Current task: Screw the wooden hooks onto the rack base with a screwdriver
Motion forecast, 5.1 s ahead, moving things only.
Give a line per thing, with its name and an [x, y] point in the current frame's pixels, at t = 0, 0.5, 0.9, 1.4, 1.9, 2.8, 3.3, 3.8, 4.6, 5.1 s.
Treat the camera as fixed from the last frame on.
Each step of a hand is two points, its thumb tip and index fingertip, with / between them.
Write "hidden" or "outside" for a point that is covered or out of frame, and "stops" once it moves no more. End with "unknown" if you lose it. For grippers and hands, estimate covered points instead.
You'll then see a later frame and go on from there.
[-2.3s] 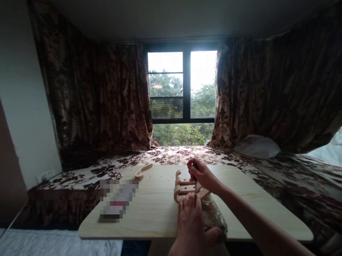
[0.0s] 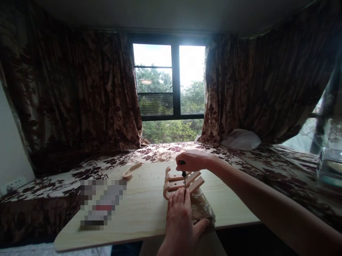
left hand: [205, 222]/[187, 189] [205, 221]/[189, 189] [206, 221]/[188, 189] [207, 222]/[187, 188] [206, 223]/[187, 190] [203, 212]/[187, 190] [203, 212]/[188, 189] unknown

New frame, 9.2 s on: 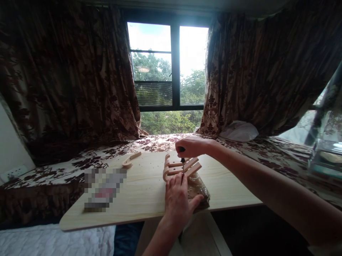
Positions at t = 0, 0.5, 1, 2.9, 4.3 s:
black-handled screwdriver: [183, 163] [183, 163] [184, 162] [187, 154] [190, 171]
wooden rack with three hooks: [181, 169] [181, 168] [181, 168] hidden [177, 154]
brown plastic-wrapped package: [195, 189] [195, 189] [195, 189] [195, 189] [175, 172]
right hand: [179, 157]/[179, 153] [179, 157]/[180, 154] [181, 157]/[181, 153] [184, 154]/[186, 152] [194, 174]/[187, 169]

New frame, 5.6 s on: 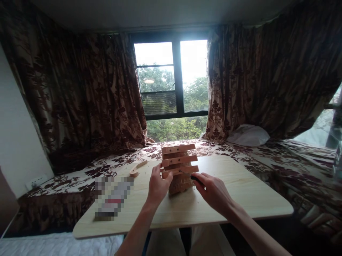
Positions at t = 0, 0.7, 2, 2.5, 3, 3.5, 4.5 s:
black-handled screwdriver: [194, 178] [194, 180] [182, 178] [178, 182] [179, 182] [179, 182] [177, 172]
wooden rack with three hooks: [179, 161] [182, 164] [169, 175] [168, 175] [169, 176] [169, 176] [167, 178]
brown plastic-wrapped package: [180, 179] [184, 182] [180, 202] stops
left hand: [171, 170]/[166, 163] [174, 184]/[179, 176] [173, 186]/[172, 185] [173, 187]/[173, 189] [175, 188]/[173, 188] [176, 189]/[173, 187] [173, 187]/[173, 192]
right hand: [195, 181]/[190, 176] [195, 182]/[188, 175] [180, 181]/[181, 176] [180, 188]/[180, 184] [180, 189]/[180, 183] [180, 189]/[180, 182] [177, 174]/[180, 172]

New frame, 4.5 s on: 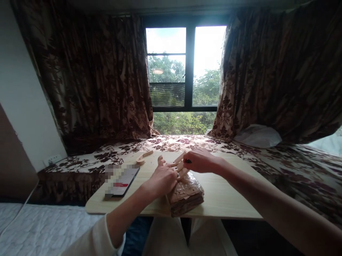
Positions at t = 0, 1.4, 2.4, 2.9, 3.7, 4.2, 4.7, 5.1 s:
wooden rack with three hooks: [174, 168] [181, 171] stops
brown plastic-wrapped package: [185, 193] [198, 194] stops
left hand: [180, 177]/[179, 182] [194, 191]/[188, 178] stops
right hand: [184, 165]/[188, 163] [180, 162]/[182, 159] [182, 162]/[182, 159] [181, 162]/[181, 158] stops

